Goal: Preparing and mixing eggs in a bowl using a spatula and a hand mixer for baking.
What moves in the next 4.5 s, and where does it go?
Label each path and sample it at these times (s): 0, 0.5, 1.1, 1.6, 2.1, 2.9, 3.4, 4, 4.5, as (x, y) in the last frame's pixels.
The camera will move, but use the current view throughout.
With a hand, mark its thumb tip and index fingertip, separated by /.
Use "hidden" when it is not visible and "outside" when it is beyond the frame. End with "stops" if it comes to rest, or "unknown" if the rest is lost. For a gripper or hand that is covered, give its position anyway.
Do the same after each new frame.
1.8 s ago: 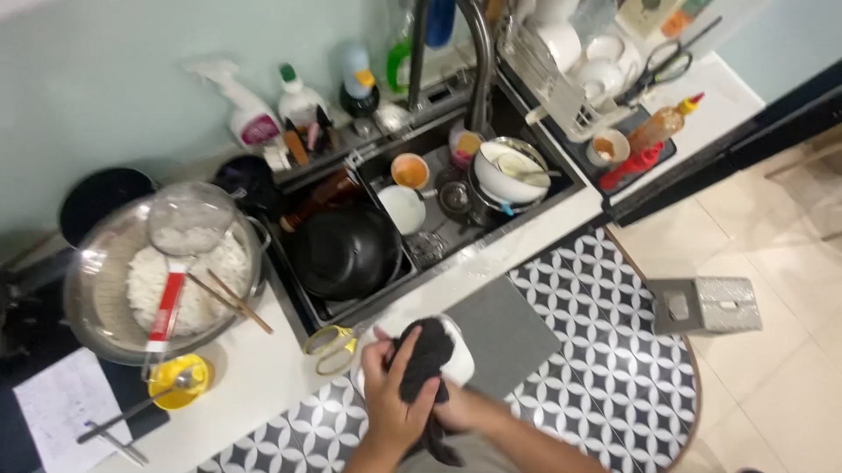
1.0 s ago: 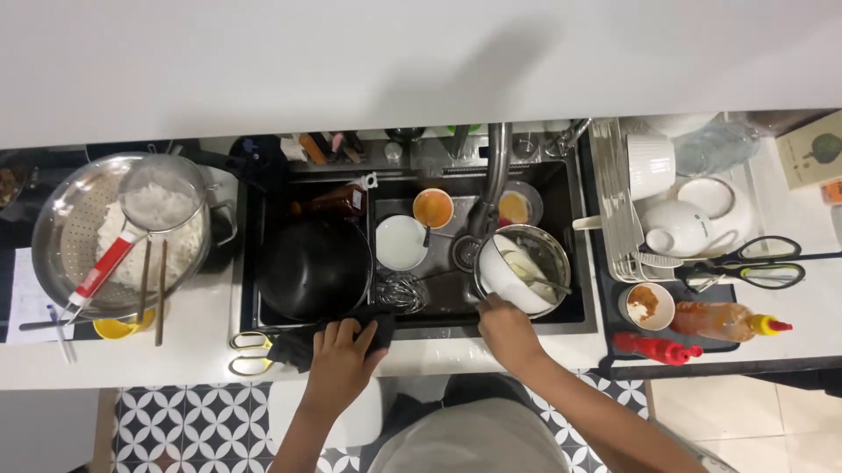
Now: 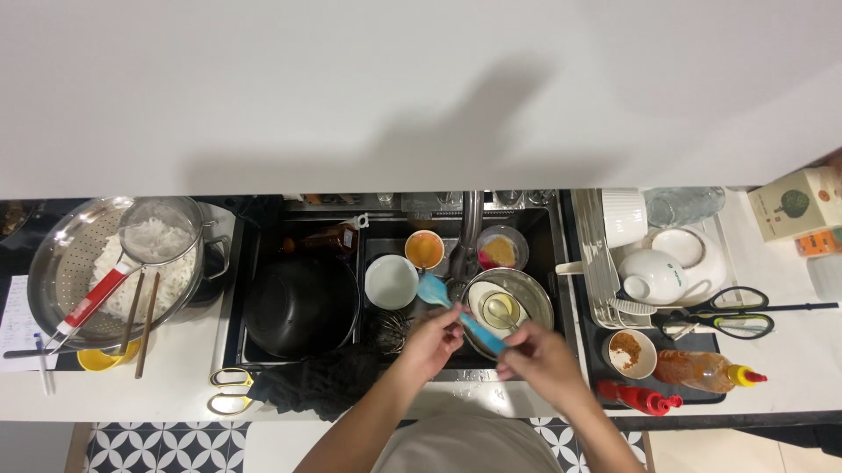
blue silicone spatula: (458, 313) (451, 302) (463, 324) (440, 312) (438, 316) (444, 297) (456, 306) (463, 311) (477, 316)
pink dish scrubber: (485, 259) (485, 259) (485, 259) (481, 266) (493, 258) (458, 306) (445, 285) (429, 229) (440, 263)
left hand: (455, 305)/(466, 314) (415, 259)/(403, 239) (476, 267)/(473, 273) (448, 305)/(450, 309) (442, 309)/(432, 287) (457, 292)/(465, 296) (430, 272)/(435, 266) (434, 230)/(430, 239) (441, 237)/(436, 243)
right hand: (506, 353)/(508, 347) (458, 335)/(455, 329) (461, 324)/(458, 327) (479, 253)/(481, 260) (492, 240)/(489, 243) (448, 271)/(438, 280) (446, 279)/(447, 286) (457, 290)/(453, 286) (468, 294)/(458, 287)

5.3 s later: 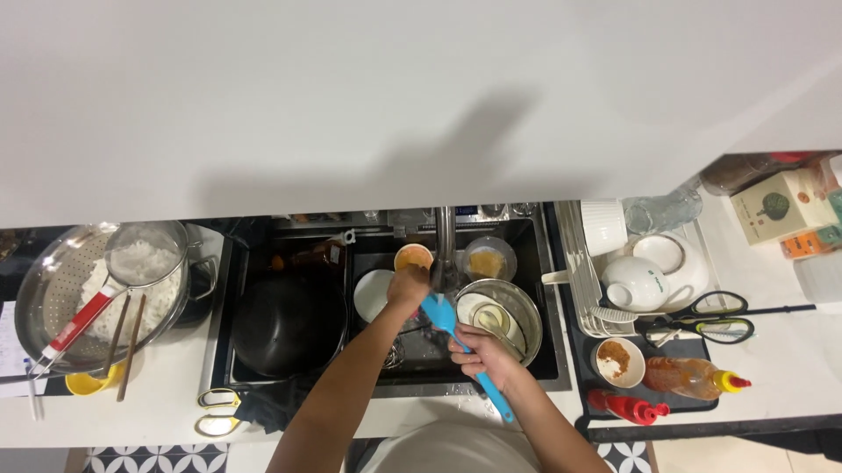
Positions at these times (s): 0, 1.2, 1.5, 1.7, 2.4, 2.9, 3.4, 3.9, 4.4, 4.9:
black cloth: (271, 402) (271, 402) (271, 402) (271, 402) (271, 402) (271, 402) (271, 402) (271, 402) (301, 432) (350, 417)
blue silicone spatula: (464, 352) (377, 330) (376, 302) (391, 322) (437, 277) (514, 202) (515, 224) (193, 435) (134, 423) (134, 423)
dark blue towel: hidden hidden hidden hidden (504, 202) (527, 205) (515, 151) (447, 173) stops
left hand: (433, 268)/(424, 276) (387, 349)/(381, 337) (387, 348)/(378, 331) (385, 339)/(378, 320) (465, 205)/(466, 155) (502, 269)/(496, 207) (528, 245)/(529, 269) (213, 433)/(205, 424) (287, 387)/(285, 381) (341, 395)/(358, 403)
right hand: (456, 331)/(444, 331) (419, 237)/(417, 233) (432, 254)/(427, 255) (452, 212)/(453, 207) (504, 148)/(505, 132) (617, 138)/(603, 114) (594, 153)/(572, 158) (364, 436)/(358, 426) (301, 443)/(296, 419) (365, 408)/(357, 380)

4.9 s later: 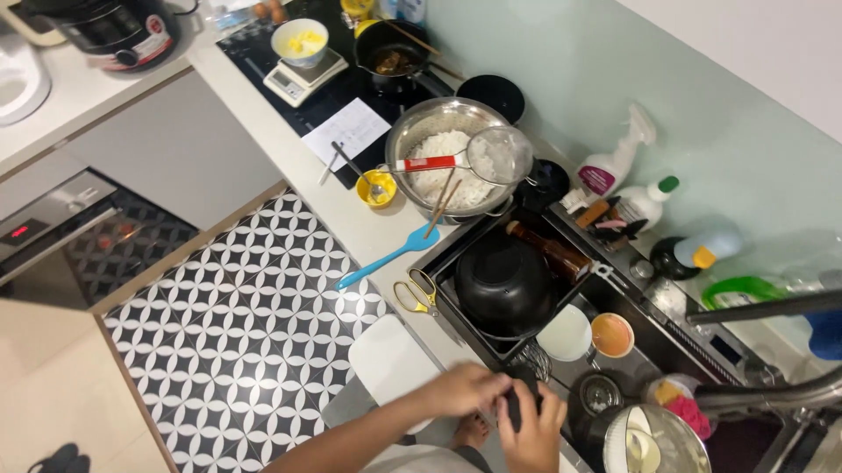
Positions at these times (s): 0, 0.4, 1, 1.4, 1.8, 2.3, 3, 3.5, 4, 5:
black cloth: (513, 407) (516, 384) hidden hidden hidden hidden hidden hidden hidden hidden
blue silicone spatula: (389, 258) (384, 244) (265, 239) (202, 104) outside outside (225, 5) (239, 20) (253, 19) (245, 17)
larger white bowl: (300, 42) (300, 42) (300, 42) (300, 42) (300, 42) (275, 39) (269, 30) (269, 37) (278, 33) (280, 36)
yellow butter: (304, 42) (304, 42) (304, 42) (304, 42) (304, 42) (304, 42) (299, 81) (312, 87) (318, 82) (311, 80)
left hand: (505, 381)/(501, 397) (370, 281)/(376, 259) (264, 284)/(269, 277) (211, 157)/(219, 138) (176, 54)/(203, 24) outside (229, 36)/(245, 42) (253, 58)/(253, 66) (248, 58)/(268, 53) (233, 58)/(256, 55)
right hand: (501, 404)/(515, 381) (493, 405)/(502, 379) (425, 339)/(423, 336) (279, 178)/(280, 170) (302, 90)/(326, 91) (289, 77)/(319, 74) (283, 73)/(314, 62) (283, 78)/(311, 72) (284, 74)/(317, 74) (284, 78)/(317, 79)

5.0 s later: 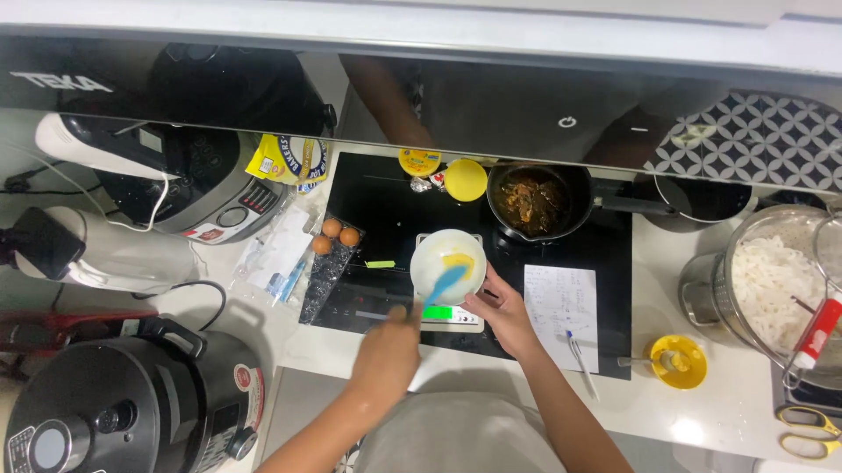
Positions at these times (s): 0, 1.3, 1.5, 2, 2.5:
blue silicone spatula: (432, 296) (415, 293) (404, 268) (413, 304) (415, 292)
larger white bowl: (449, 265) (437, 278) stops
left hand: (405, 342)/(416, 308) (393, 314)/(399, 302) (382, 283)/(382, 281) (402, 309)/(422, 317) (391, 317)/(402, 291)

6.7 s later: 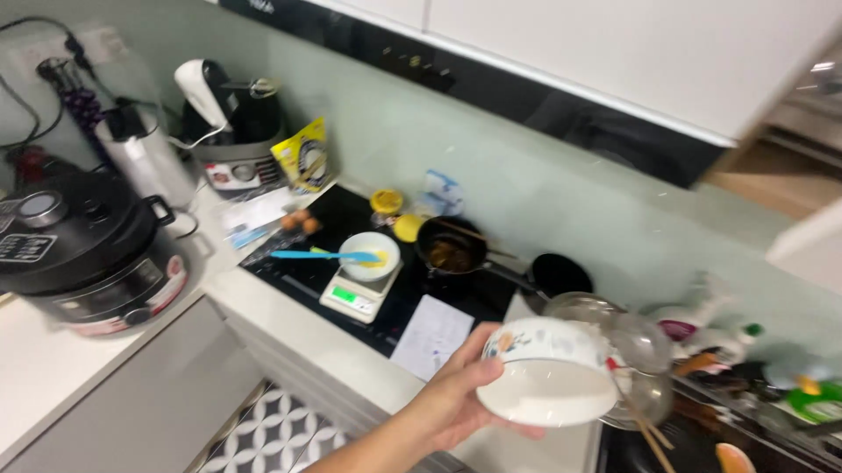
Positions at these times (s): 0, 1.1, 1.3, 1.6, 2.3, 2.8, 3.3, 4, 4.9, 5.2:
blue silicone spatula: (326, 255) (326, 255) (335, 247) (344, 225) (360, 239) (353, 236) (346, 238) (320, 204) (326, 244) (333, 267)
larger white bowl: (368, 256) (343, 241) (343, 208) (339, 179) (352, 179) (345, 177) (344, 184) (300, 168) (334, 155) (334, 163)
small white patterned bowl: (549, 372) (297, 316) (318, 279) (346, 256) (342, 241) stops
yellow butter: (376, 259) (376, 259) (392, 250) (405, 244) (421, 261) (420, 258) (413, 252) (365, 231) (374, 243) (364, 272)
left hand: (498, 361)/(513, 331) (299, 361)/(306, 371) (323, 323)/(317, 323) (351, 296)/(353, 307) (346, 347)/(363, 325) (343, 343)/(362, 319) (319, 273)/(334, 249) (303, 229)/(327, 210) (302, 264)/(315, 249) (297, 294)/(318, 271)
right hand: (832, 375)/(801, 371) (394, 286)/(394, 292) (409, 264)/(413, 269) (423, 262)/(427, 260) (443, 283)/(440, 277) (438, 281)/(441, 274) (432, 269)/(429, 265) (380, 228)/(380, 226) (429, 226)/(439, 223) (422, 236)/(438, 233)

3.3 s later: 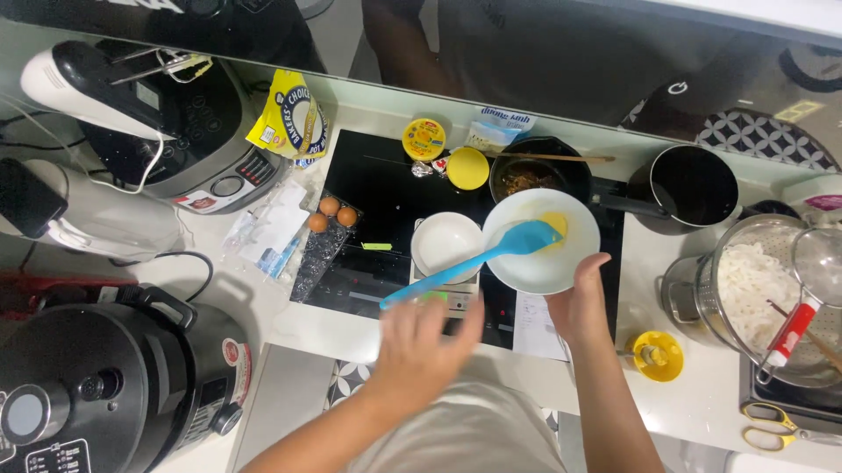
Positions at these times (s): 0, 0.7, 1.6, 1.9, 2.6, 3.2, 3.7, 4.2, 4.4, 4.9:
blue silicone spatula: (474, 263) (445, 252) (416, 259) (421, 271) (412, 268) (431, 282) (419, 233) (434, 267) (424, 270) (442, 241)
larger white bowl: (541, 240) (498, 291) (585, 234) (576, 246) (535, 240) (518, 206) (476, 240) (498, 204) (535, 202) (526, 228)
yellow butter: (554, 227) (501, 243) (473, 221) (455, 253) (453, 230) (480, 232) (450, 262) (476, 254) (454, 256) (443, 266)
left hand: (452, 327)/(476, 297) (406, 282)/(432, 235) (387, 291)/(394, 263) (386, 319)/(397, 277) (388, 299)/(398, 280) (378, 329)/(402, 290) (372, 269)/(396, 231) (406, 299)/(414, 274) (393, 309)/(406, 274) (378, 299)/(410, 244)
right hand: (607, 254)/(557, 223) (540, 239)/(492, 206) (628, 210)/(593, 173) (610, 227)/(585, 185) (577, 211)/(549, 185) (573, 170)/(534, 159) (476, 203)/(458, 181) (516, 173)/(509, 147) (559, 167)/(547, 143) (598, 200)/(529, 185)

